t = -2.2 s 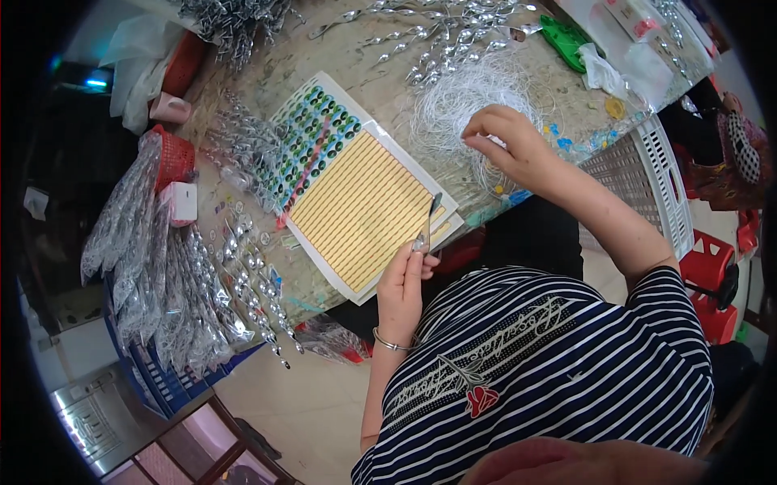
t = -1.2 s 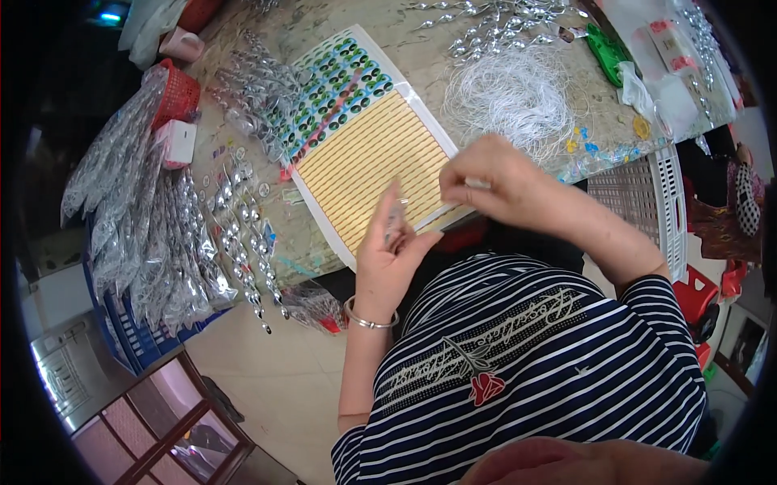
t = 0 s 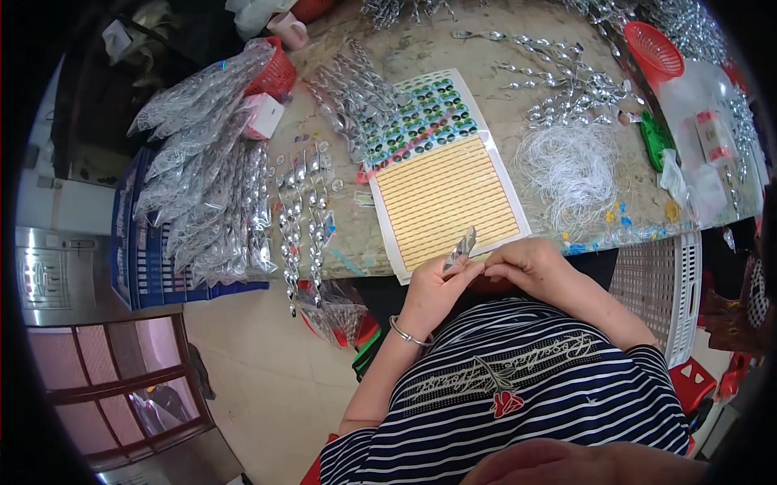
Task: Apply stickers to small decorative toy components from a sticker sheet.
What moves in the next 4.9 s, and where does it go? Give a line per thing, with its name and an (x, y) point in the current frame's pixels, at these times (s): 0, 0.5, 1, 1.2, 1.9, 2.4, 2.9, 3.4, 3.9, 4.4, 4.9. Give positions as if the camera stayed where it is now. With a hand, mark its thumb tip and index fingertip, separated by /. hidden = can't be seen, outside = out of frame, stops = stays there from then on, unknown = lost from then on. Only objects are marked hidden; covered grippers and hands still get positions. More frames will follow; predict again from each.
silver twisted spiral ornament: (459, 253) (448, 230) (460, 229) (461, 231) (464, 233) (473, 242) (471, 268) (488, 268) hidden hidden hidden
single white string: (483, 261) (487, 246) (473, 248) (474, 249) (477, 253) (480, 260) (483, 260) (484, 263) (480, 266) (491, 253) (494, 246)
left hand: (474, 269)/(472, 271) (452, 248)/(459, 238) (466, 261)/(458, 229) (468, 264)/(459, 230) (469, 268)/(461, 233) (478, 274)/(470, 237) (477, 278)/(480, 237) (483, 279)/(488, 258) (439, 275)/(445, 267) (470, 268)/(477, 260) (472, 270)/(480, 267)
right hand: (493, 275)/(492, 268) (518, 221)/(513, 225) (495, 240)/(496, 240) (494, 238)/(495, 238) (497, 237)/(498, 237) (491, 238)/(493, 238) (490, 239)/(492, 231) (486, 251)/(482, 252) (524, 262)/(524, 260) (505, 254)/(505, 250) (508, 234)/(508, 231)

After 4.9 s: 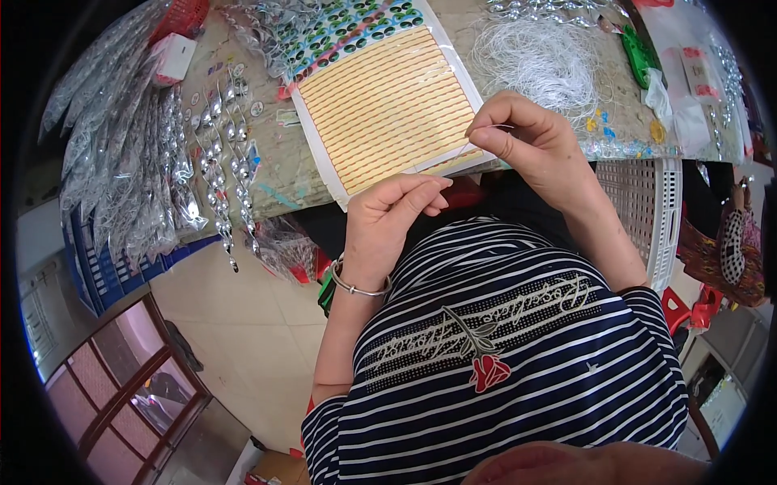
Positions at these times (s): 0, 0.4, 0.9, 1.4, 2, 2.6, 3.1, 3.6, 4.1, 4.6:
single white string: (459, 155) (457, 157) (467, 183) (442, 187) (444, 172) (436, 170) (442, 165) (446, 179) (445, 184) (449, 175)
right hand: (477, 140)/(476, 135) (479, 121)/(470, 125) (449, 157)/(445, 156) (445, 184)/(439, 174) (448, 159)/(444, 156) (448, 167)/(438, 163) (465, 144)/(443, 151) (455, 173)/(441, 170) (455, 173)/(449, 177) (464, 162)/(450, 170)

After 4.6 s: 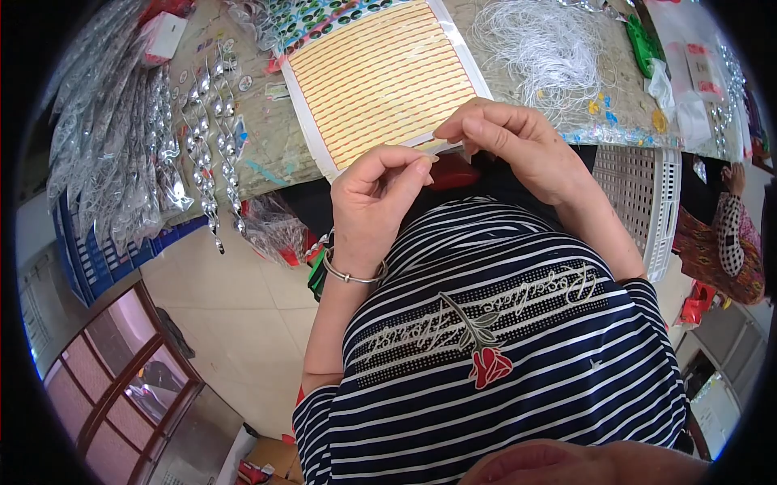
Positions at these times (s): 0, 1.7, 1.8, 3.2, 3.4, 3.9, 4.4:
left hand: (422, 169)/(426, 160) (428, 167)/(431, 156) (428, 167)/(431, 155) (427, 162)/(425, 152) (422, 162)/(422, 155) (434, 179)/(436, 172) (428, 171)/(426, 161)
right hand: (463, 134)/(447, 142) (461, 131)/(456, 137) (460, 132)/(454, 139) (462, 135)/(453, 132) (466, 131)/(452, 124) (463, 160)/(445, 151) (470, 144)/(472, 135)

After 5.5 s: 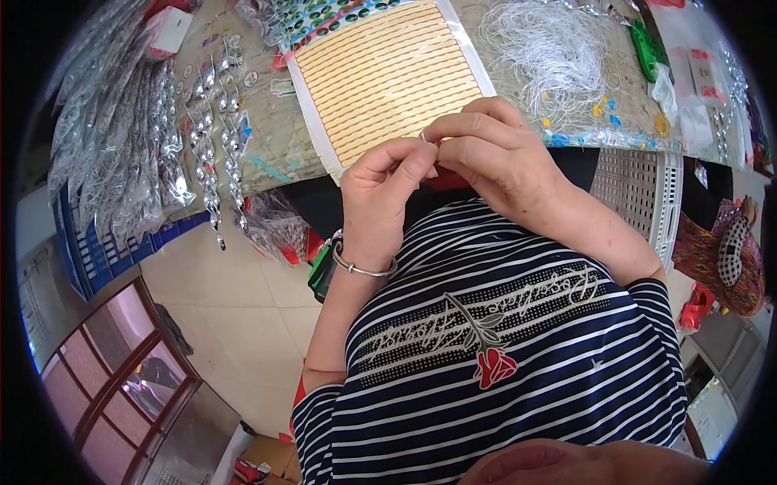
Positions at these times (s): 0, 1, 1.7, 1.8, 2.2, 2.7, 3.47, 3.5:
silver twisted spiral ornament: hidden hidden (394, 178) (397, 180) hidden hidden (324, 243) (323, 243)
single white string: (424, 136) (434, 143) (434, 143) (434, 143) (438, 144) (431, 148) (459, 155) (462, 154)
left hand: (425, 151)/(433, 148) (430, 152)/(434, 156) (429, 158)/(430, 153) (430, 158)/(431, 153) (427, 156)/(432, 152) (426, 158)/(428, 153) (441, 169)/(447, 163) (442, 172)/(448, 166)
right hand: (451, 165)/(445, 155) (444, 134)/(436, 134) (453, 149)/(450, 136) (453, 149)/(451, 134) (448, 147)/(451, 142) (444, 152)/(449, 147) (471, 105)/(469, 116) (478, 96)/(477, 109)

